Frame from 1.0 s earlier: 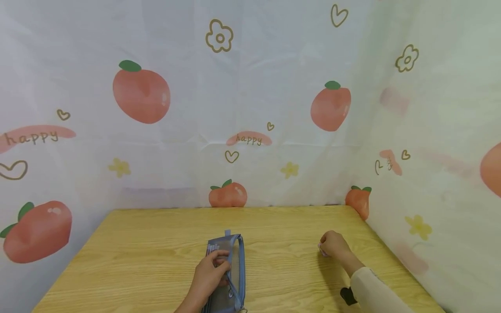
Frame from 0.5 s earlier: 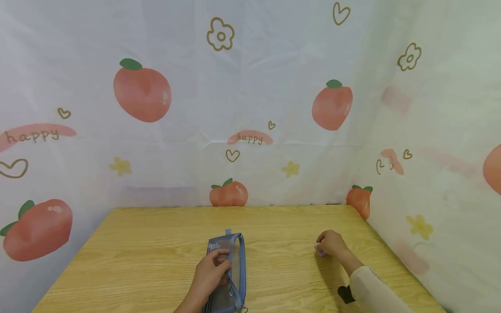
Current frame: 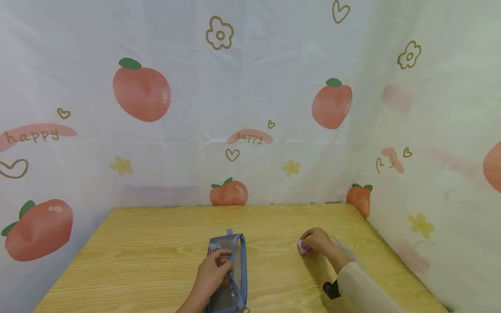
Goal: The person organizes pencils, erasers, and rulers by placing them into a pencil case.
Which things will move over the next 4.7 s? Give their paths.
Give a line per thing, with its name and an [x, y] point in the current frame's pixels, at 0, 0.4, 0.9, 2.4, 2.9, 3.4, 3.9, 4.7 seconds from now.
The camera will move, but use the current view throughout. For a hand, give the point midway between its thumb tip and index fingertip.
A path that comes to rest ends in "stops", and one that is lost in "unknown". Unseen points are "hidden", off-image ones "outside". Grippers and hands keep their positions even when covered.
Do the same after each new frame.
small purple eraser: [301, 247] [275, 246] [249, 250] [239, 260] stops
right hand: [300, 245] [272, 244] [247, 249] [328, 236] [351, 252] [350, 256] stops

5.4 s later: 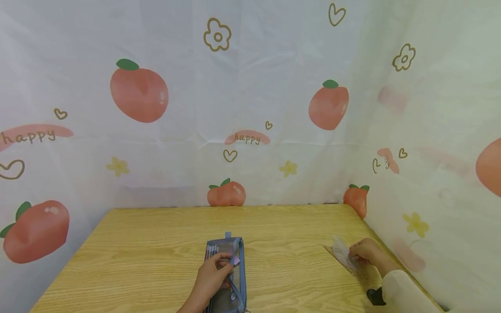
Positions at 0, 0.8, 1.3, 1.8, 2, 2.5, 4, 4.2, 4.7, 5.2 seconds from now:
clear straight ruler: [348, 256] [338, 260] [315, 265] [293, 267] [287, 267] [268, 270] [240, 275] hidden hidden hidden
right hand: [349, 257] [333, 251] [311, 253] [291, 258] [284, 258] [265, 260] [244, 266] [264, 258] [337, 246] [345, 261]

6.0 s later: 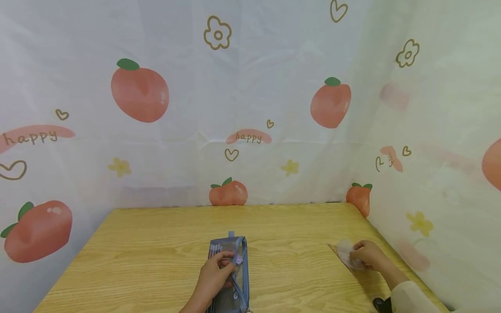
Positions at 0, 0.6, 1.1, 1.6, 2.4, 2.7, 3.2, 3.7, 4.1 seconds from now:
translucent protractor: [348, 255] [344, 256] [333, 255] [315, 255] [282, 257] [271, 259] [260, 261] [253, 262] [249, 263]
right hand: [352, 257] [347, 257] [337, 257] [318, 256] [285, 257] [275, 258] [264, 260] [258, 262] [254, 261]

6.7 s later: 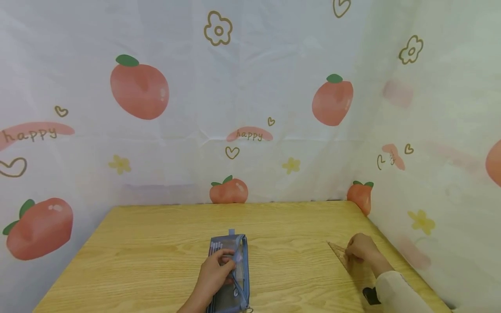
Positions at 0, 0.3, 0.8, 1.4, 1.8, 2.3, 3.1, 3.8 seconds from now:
transparent orange set square: [343, 255] [342, 255] [339, 254] [334, 252] [330, 252] [330, 250] [311, 264] [284, 269]

